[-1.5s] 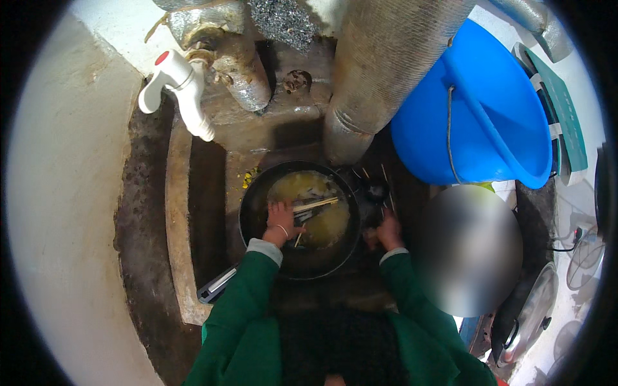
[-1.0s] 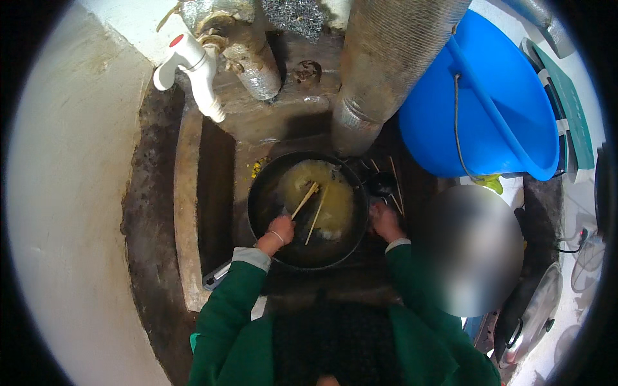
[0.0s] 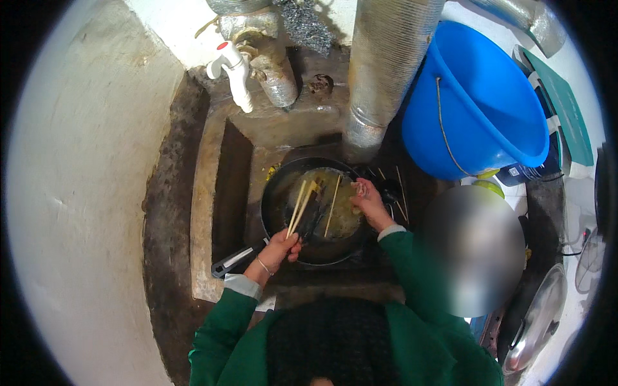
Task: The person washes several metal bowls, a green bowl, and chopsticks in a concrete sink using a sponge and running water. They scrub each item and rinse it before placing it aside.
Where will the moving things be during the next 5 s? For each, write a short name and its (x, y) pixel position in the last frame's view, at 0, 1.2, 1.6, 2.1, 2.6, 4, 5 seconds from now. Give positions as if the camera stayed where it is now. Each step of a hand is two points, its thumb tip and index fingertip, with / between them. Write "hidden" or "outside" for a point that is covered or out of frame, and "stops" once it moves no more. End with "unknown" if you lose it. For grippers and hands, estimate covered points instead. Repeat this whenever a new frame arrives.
bunch of light wooden chopsticks: (299, 207) (310, 207) (319, 226) (321, 203) (327, 203) (319, 215) (334, 220)
bunch of black chopsticks: (312, 212) (317, 211) (313, 213) (312, 201) (301, 200) (298, 203) (326, 212)
small beige dishcloth: (358, 197) (331, 211) (330, 223) (326, 233) (327, 229) (310, 226) (327, 200)
left hand: (299, 233)/(300, 241) (311, 228)/(311, 215) (307, 244)/(299, 241) (305, 227)/(309, 236) (306, 225)/(307, 227) (299, 235)/(299, 236) (314, 254)/(312, 262)
right hand: (349, 202)/(350, 184) (329, 212)/(329, 209) (340, 220)/(334, 215) (323, 213)/(321, 207) (320, 213)/(316, 205) (319, 230)/(306, 223) (329, 201)/(328, 194)

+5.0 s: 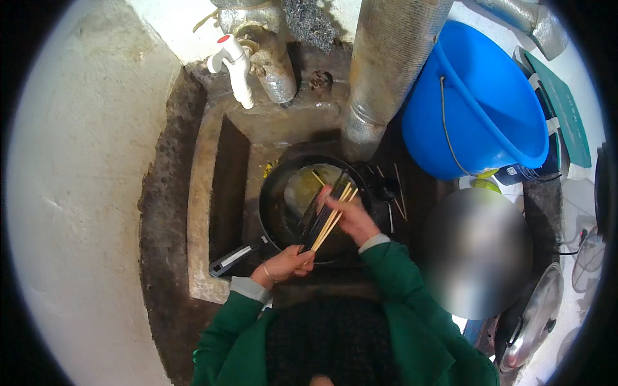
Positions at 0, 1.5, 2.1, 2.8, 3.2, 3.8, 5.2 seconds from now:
bunch of light wooden chopsticks: (333, 218) (330, 218) (320, 198) (323, 197) (329, 210) (319, 202) (323, 238)
bunch of black chopsticks: (324, 210) (320, 214) (306, 201) (316, 193) (316, 196) (311, 196) (311, 212)
small beige dishcloth: (325, 198) (329, 188) (350, 191) (323, 220) (328, 205) (322, 211) (370, 197)
left hand: (313, 252)/(311, 260) (316, 250)/(313, 258) (310, 236)/(310, 244) (316, 239)/(316, 246) (321, 248)/(318, 259) (321, 240)/(319, 236) (302, 265)/(298, 271)
right hand: (328, 199)/(327, 191) (338, 182)/(339, 171) (336, 196)/(332, 183) (314, 204)/(316, 194) (323, 189)/(324, 184) (307, 217)/(308, 203) (374, 197)/(367, 187)

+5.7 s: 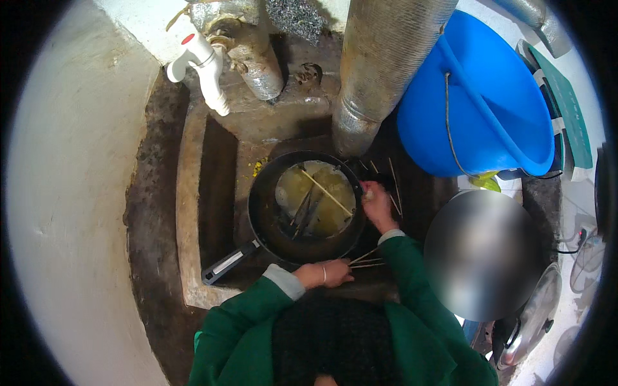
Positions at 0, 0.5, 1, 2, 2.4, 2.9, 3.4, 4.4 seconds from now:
bunch of light wooden chopsticks: (362, 262) (345, 256) stops
bunch of black chopsticks: (305, 210) (312, 204) (305, 194) (310, 199) (308, 198) (291, 196) (314, 202) (313, 206)
single light wooden chopstick: (326, 192) (334, 182) (320, 201) (317, 208) (317, 203) (296, 206) (313, 218) (311, 225)
small beige dishcloth: (368, 195) (343, 204) (325, 224) (319, 226) (317, 223) (337, 209) (306, 216) (318, 206)
left hand: (350, 278)/(348, 272) (315, 231)/(307, 215) (302, 217)/(305, 213) (308, 215)/(310, 219) (308, 217)/(308, 220) (283, 218)/(281, 215) (297, 231)/(298, 239) (304, 238)/(304, 246)
right hand: (364, 191)/(364, 184) (342, 208)/(343, 203) (316, 210)/(315, 212) (313, 213)/(314, 214) (310, 210)/(310, 210) (334, 216)/(331, 204) (311, 227)/(294, 220) (311, 190)/(316, 191)

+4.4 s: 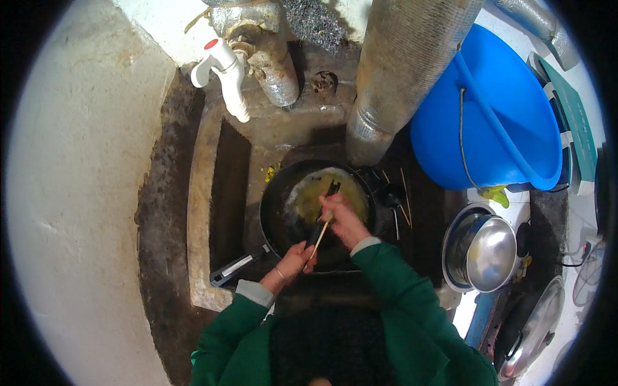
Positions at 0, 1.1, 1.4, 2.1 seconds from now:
bunch of black chopsticks: (323, 214) (302, 207) (323, 216) (294, 199)
single light wooden chopstick: (322, 233) (308, 225) (323, 221) (299, 202)
small beige dishcloth: (328, 214) (343, 211) (295, 211) (320, 227)
left hand: (314, 245)/(314, 252) (291, 230)/(288, 233) (298, 239)/(295, 234) (286, 226)/(286, 226)
right hand: (323, 198)/(327, 199) (338, 209)/(342, 200) (309, 240)/(299, 226) (318, 224)/(314, 216)

